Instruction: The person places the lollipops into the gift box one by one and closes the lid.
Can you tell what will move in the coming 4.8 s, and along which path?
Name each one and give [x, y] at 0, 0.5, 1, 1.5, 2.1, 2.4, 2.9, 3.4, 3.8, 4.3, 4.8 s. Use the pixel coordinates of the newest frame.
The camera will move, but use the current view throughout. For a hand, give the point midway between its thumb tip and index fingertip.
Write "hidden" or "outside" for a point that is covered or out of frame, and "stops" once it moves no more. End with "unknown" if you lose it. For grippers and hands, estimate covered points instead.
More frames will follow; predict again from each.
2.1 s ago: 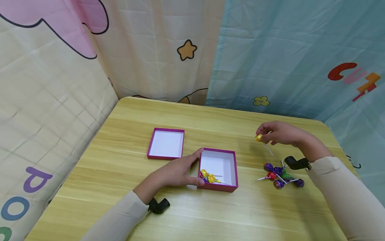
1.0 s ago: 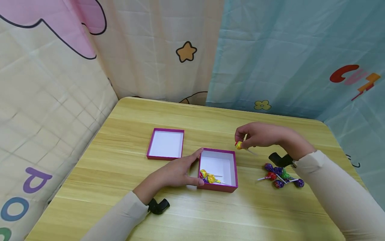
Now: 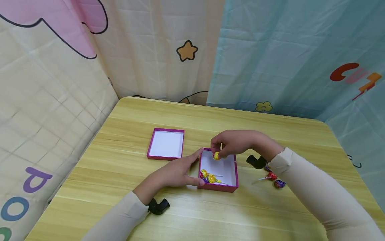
yellow lollipop: [217, 156] [212, 165] [211, 168] stops
right hand: [215, 158] [211, 167] [209, 170] [207, 171] [208, 170] [209, 168] [219, 159] [243, 145] [255, 150] [263, 161] [267, 167]

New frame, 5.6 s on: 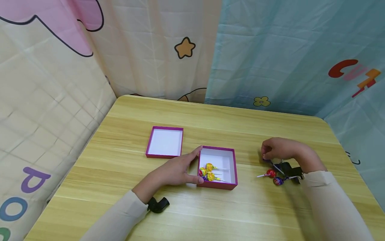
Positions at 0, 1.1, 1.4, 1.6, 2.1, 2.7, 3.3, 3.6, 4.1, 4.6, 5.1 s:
purple lollipop: [265, 157] [257, 146] [250, 146] [245, 145] [229, 147] [211, 153] [205, 158] [204, 159] stops
right hand: [263, 158] [254, 147] [248, 147] [243, 146] [228, 149] [208, 157] [202, 161] [201, 162] [200, 163] [201, 163] [205, 160]

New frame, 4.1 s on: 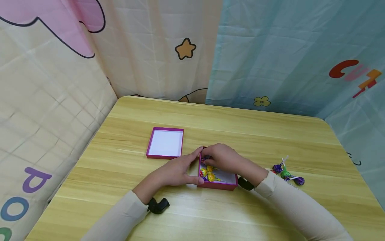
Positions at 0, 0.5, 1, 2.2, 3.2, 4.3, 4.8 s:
purple lollipop: [277, 168] [277, 168] [277, 168] [277, 168] [278, 165] [277, 163] [274, 158]
right hand: [200, 163] [201, 164] [205, 160] [275, 156] [275, 162] [275, 164] [273, 160]

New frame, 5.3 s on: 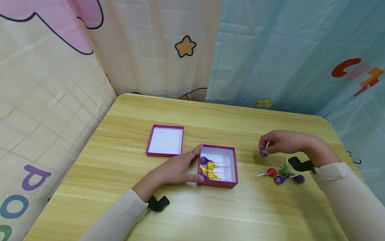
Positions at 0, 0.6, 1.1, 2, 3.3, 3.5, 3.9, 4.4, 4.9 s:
purple lollipop: [263, 152] [244, 148] [232, 148] [211, 153] [205, 156] stops
right hand: [263, 154] [243, 149] [230, 150] [209, 155] [201, 156] [202, 155] [203, 154] stops

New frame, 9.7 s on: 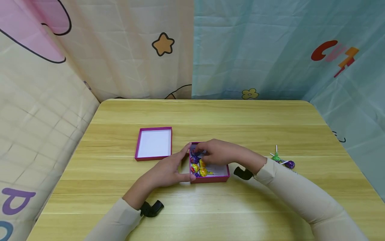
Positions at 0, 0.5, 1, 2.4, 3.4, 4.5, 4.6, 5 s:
purple lollipop: [290, 165] [290, 165] hidden [290, 165] [294, 161] [291, 146] [289, 145] [282, 143]
right hand: [196, 158] [198, 155] [233, 141] [290, 165] [294, 163] [290, 146] [289, 144] [282, 143]

